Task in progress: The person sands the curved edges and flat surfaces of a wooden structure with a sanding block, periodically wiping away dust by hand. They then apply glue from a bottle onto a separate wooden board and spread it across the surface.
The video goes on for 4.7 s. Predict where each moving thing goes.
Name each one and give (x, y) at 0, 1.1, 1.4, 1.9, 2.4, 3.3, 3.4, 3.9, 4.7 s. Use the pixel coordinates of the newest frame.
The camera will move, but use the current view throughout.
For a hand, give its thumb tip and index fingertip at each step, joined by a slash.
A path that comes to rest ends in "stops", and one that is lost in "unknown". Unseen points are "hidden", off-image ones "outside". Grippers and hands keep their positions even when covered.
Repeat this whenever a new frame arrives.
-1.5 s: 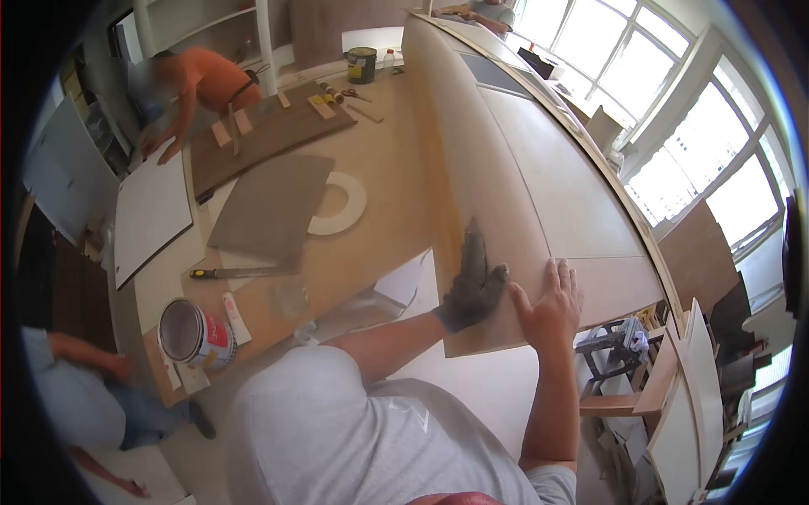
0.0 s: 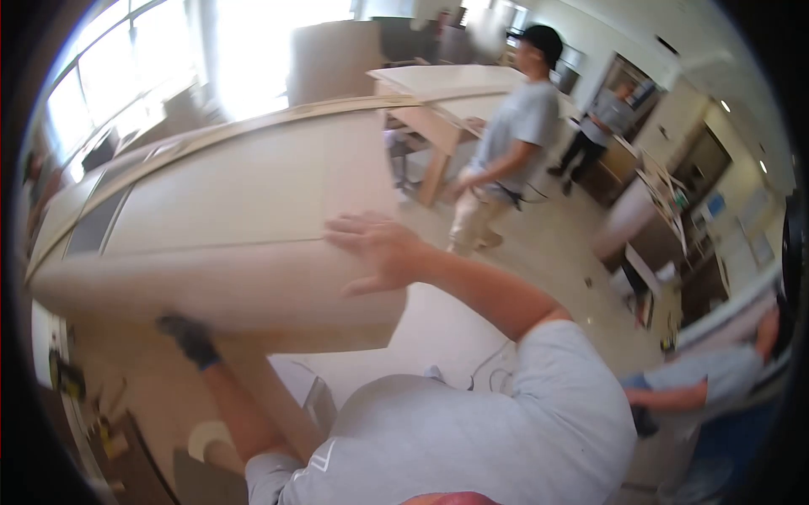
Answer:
gray sandpaper block: (169, 322) (187, 325) hidden hidden hidden hidden hidden (221, 332) (199, 335)
left hand: (185, 323)/(169, 313) (202, 319)/(184, 306) unknown

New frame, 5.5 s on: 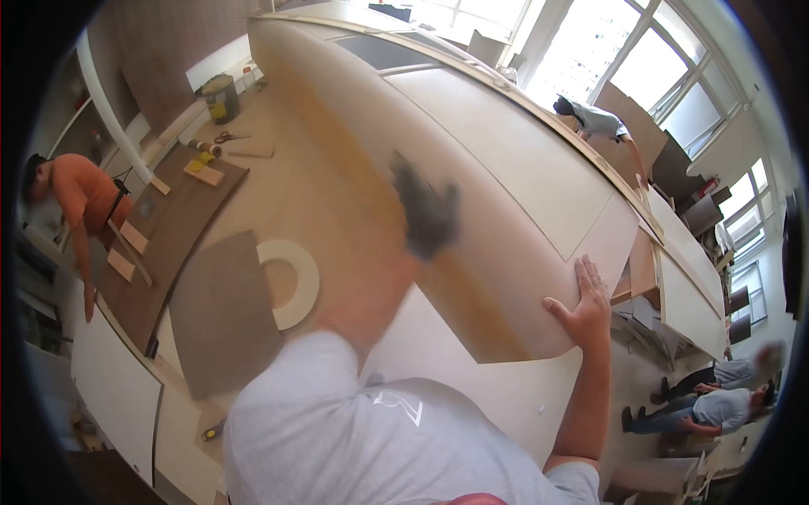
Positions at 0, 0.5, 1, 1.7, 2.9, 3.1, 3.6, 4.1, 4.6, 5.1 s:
gray sandpaper block: (399, 164) (449, 139) (441, 129) (428, 129) (399, 110) (395, 124) (378, 277) (376, 278) hidden hidden
left hand: (454, 185)/(402, 162) (471, 189)/(461, 142) (445, 149)/(441, 122) (408, 128)/(424, 114) (390, 124)/(407, 106) (390, 148)/(404, 122) (378, 292)/(381, 278) (378, 293)/(381, 281) (382, 285)/(380, 279) (373, 299)/(372, 284)
right hand: (548, 301)/(584, 261) (550, 299)/(585, 260) (553, 297)/(587, 260) (553, 295)/(586, 261) (548, 297)/(583, 266) (548, 294)/(583, 261) (530, 305)/(578, 259) (514, 299)/(570, 257) (521, 295)/(574, 249) (516, 305)/(569, 260)

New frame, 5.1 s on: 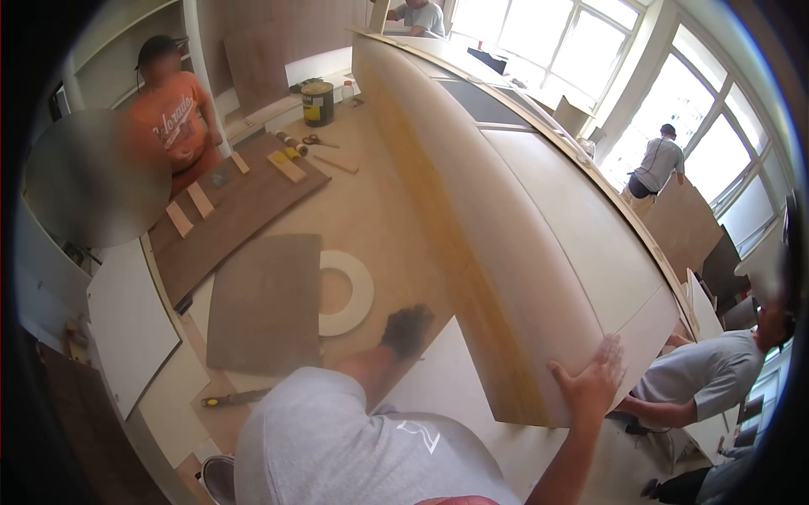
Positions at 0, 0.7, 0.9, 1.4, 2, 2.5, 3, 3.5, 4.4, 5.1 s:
gray sandpaper block: hidden hidden hidden hidden hidden hidden (525, 226) (555, 245) stops
left hand: (423, 332)/(425, 319) (423, 328)/(426, 321) (422, 326)/(426, 321) (422, 326)/(426, 319) (427, 321)/(429, 318) (432, 309)/(437, 293) (511, 242)/(530, 223) (537, 258)/(553, 240) (541, 257)/(552, 250) (552, 250)/(558, 246)
right hand: (556, 367)/(612, 336) (548, 362)/(607, 336) (543, 350)/(600, 322) (516, 296)/(566, 258) (487, 243)/(532, 208) (511, 284)/(557, 245) (525, 311)/(557, 251) (588, 319)/(606, 275) stops

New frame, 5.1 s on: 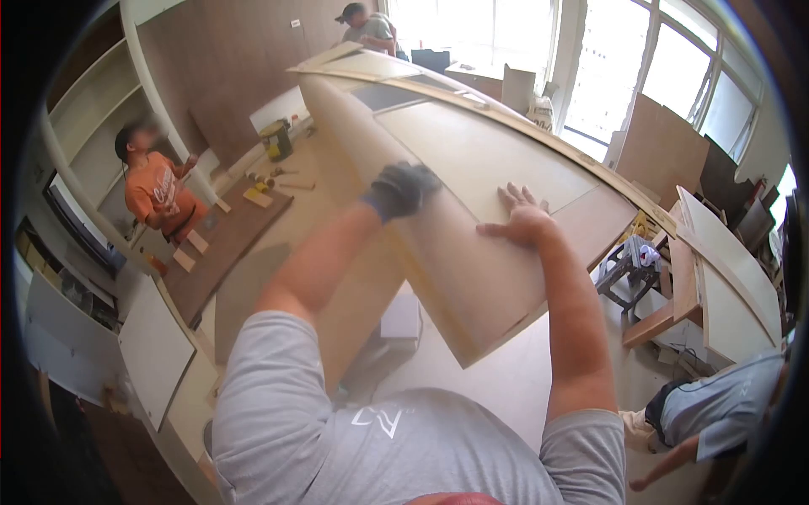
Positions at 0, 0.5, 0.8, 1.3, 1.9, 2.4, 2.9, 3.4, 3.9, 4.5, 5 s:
gray sandpaper block: (430, 181) (421, 171) (429, 179) (426, 176) (435, 187) (442, 191) (436, 182) (429, 179) (423, 174) (427, 180) (420, 171)
left hand: (419, 182)/(430, 179) (411, 185)/(421, 183) (417, 188)/(427, 185) (416, 184)/(428, 182) (419, 197)/(436, 191) (426, 198)/(440, 191) (423, 194)/(439, 182) (417, 191)/(431, 183) (412, 187)/(424, 177) (417, 192)/(427, 185) (420, 189)/(422, 184)

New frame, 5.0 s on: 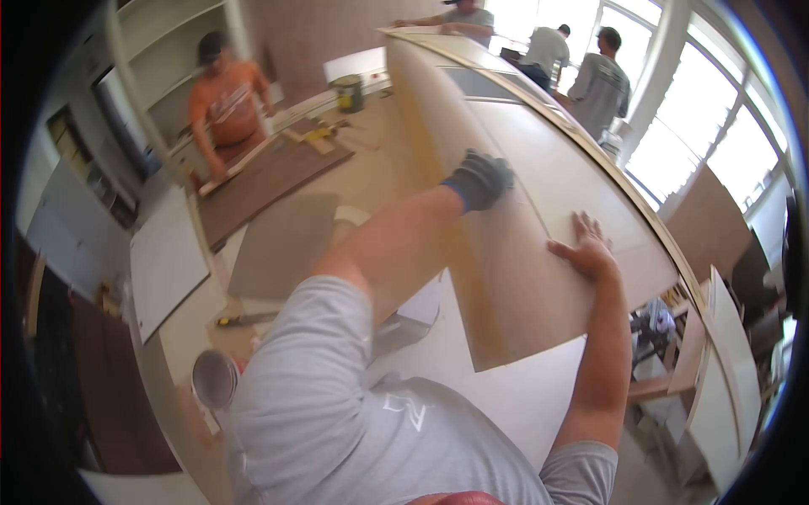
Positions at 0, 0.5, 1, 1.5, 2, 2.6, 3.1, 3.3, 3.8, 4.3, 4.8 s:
gray sandpaper block: (506, 170) (513, 189) (519, 187) (514, 188) (513, 175) (519, 186) (516, 183) (526, 195) (520, 191) (515, 187) (401, 272)
left hand: (501, 188)/(503, 184) (511, 204)/(513, 202) (522, 208)/(517, 207) (509, 193)/(515, 195) (507, 183)/(515, 186) (513, 185)/(522, 188) (507, 188)/(516, 190) (516, 197)/(526, 201) (510, 193)/(518, 194) (505, 191)/(515, 190) (392, 277)/(402, 269)

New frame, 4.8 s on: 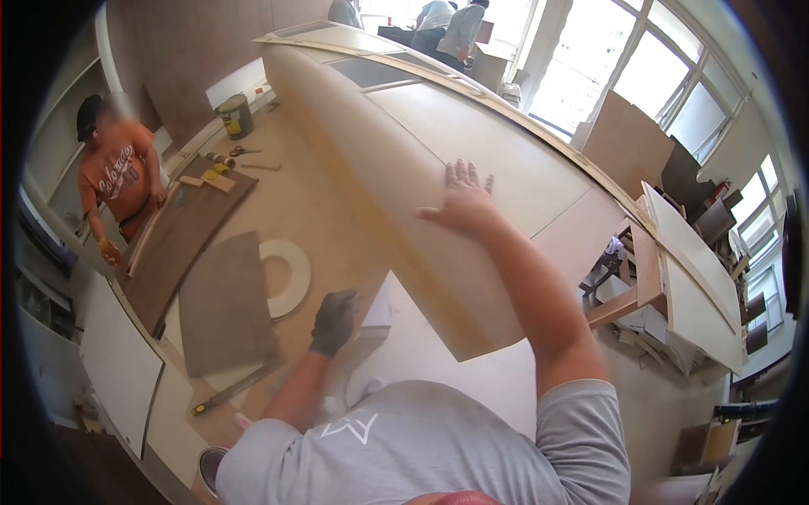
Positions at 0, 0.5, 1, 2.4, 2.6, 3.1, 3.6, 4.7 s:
gray sandpaper block: (350, 297) (334, 254) (394, 140) (490, 225) (476, 210) (526, 264) (546, 264) (526, 272)
left hand: (344, 306)/(350, 293) (340, 259)/(346, 250) (391, 148)/(395, 149) (480, 236)/(497, 230) (471, 225)/(486, 217) (520, 273)/(524, 267) (545, 221)/(549, 213) (502, 189)/(500, 180)
right hand: (421, 215)/(456, 165) (410, 220)/(430, 163) (438, 256)/(473, 201) (495, 320)/(537, 271) (500, 329)/(542, 281) (504, 329)/(545, 285) (515, 289)/(540, 253) (530, 289)/(531, 269)

